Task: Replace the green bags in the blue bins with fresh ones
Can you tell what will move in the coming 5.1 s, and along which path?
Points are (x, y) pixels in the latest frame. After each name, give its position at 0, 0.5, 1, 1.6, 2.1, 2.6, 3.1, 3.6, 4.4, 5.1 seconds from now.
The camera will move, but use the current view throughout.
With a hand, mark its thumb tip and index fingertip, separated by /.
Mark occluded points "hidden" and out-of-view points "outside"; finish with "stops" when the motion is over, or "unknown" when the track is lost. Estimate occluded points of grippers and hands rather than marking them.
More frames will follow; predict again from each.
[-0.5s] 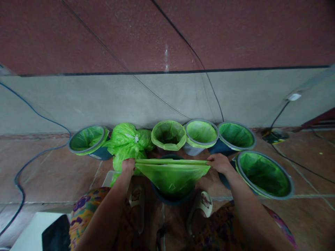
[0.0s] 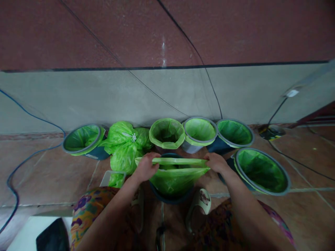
left hand: (156, 164)/(160, 157) (163, 170)/(165, 170) (166, 166)/(167, 168) (167, 148)/(167, 151) (169, 148)/(169, 152) (169, 146)/(172, 147) (177, 152)/(181, 156) unknown
right hand: (206, 163)/(203, 161) (175, 161)/(171, 156) (176, 155)/(172, 152) (175, 145)/(174, 140) (189, 138)/(187, 133) (168, 159)/(166, 149) (177, 143)/(177, 149) (187, 143)/(183, 138) (179, 162)/(181, 165) (178, 163)/(172, 164)

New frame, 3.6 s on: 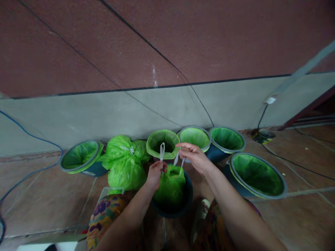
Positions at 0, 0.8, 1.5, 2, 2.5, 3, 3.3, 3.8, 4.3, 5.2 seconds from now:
right hand: (178, 152)/(175, 148) (175, 171)/(177, 175) (174, 172)/(169, 174) (174, 163)/(171, 166) (188, 162)/(185, 163) (175, 162)/(173, 158) (172, 162)/(169, 160) (178, 170)/(176, 170) (182, 173)/(180, 177) (182, 180)/(180, 182)

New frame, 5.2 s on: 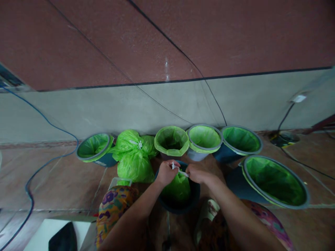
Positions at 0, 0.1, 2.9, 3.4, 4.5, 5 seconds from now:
green drawstring trash bag: (176, 189) (177, 189) (150, 170) (122, 157) stops
empty green plastic bag: (123, 183) (123, 183) (123, 183) hidden (116, 198) (84, 184)
left hand: (178, 170)/(181, 168) (177, 169)/(180, 167) (135, 159)/(133, 149) (120, 157)/(113, 153) (111, 191)/(114, 192) (49, 168)/(56, 168)

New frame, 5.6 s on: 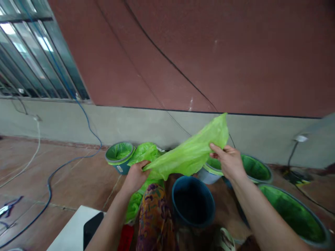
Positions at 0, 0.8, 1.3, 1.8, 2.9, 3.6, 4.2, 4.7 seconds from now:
empty green plastic bag: (189, 153) outside (249, 235) (217, 218) (219, 194) (237, 179) (196, 200) (185, 217)
left hand: (152, 170)/(155, 167) (208, 206)/(207, 188) (218, 222)/(219, 203) (178, 186)/(181, 177) (170, 184)/(171, 177) (158, 168)/(158, 158) (147, 169)/(146, 166) unknown
right hand: (210, 146)/(212, 147) (220, 207)/(214, 207) (236, 212)/(231, 207) (265, 213)/(255, 204) (271, 208)/(264, 211) (320, 240)/(303, 216) outside outside

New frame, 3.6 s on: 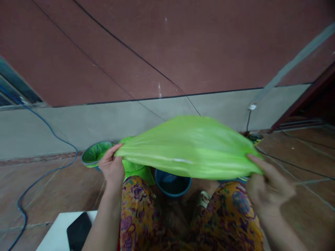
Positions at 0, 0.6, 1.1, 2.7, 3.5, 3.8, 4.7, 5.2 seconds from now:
empty green plastic bag: (188, 148) (169, 176) (160, 193) (127, 220) (158, 174) (176, 168) (178, 166) (175, 165)
left hand: (124, 157)/(123, 148) (121, 162)/(120, 160) unknown
right hand: (242, 174)/(234, 162) (186, 230)/(186, 232) outside (153, 183)/(158, 177) (204, 160)/(208, 149) (231, 166)/(240, 153) (222, 180)/(216, 164) (222, 173)/(220, 172)

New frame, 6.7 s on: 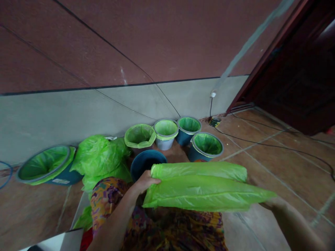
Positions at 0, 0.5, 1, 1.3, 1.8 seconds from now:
empty green plastic bag: (202, 186) (195, 188) (142, 167) (145, 173) (153, 173)
left hand: (162, 183)/(162, 179) (161, 181)/(161, 178) (104, 170)/(106, 167) (128, 170)/(132, 167) (148, 174)/(150, 172)
right hand: (239, 186)/(242, 178) (230, 191)/(229, 183) (170, 160)/(169, 159) (162, 170)/(160, 163) (157, 173)/(157, 174)

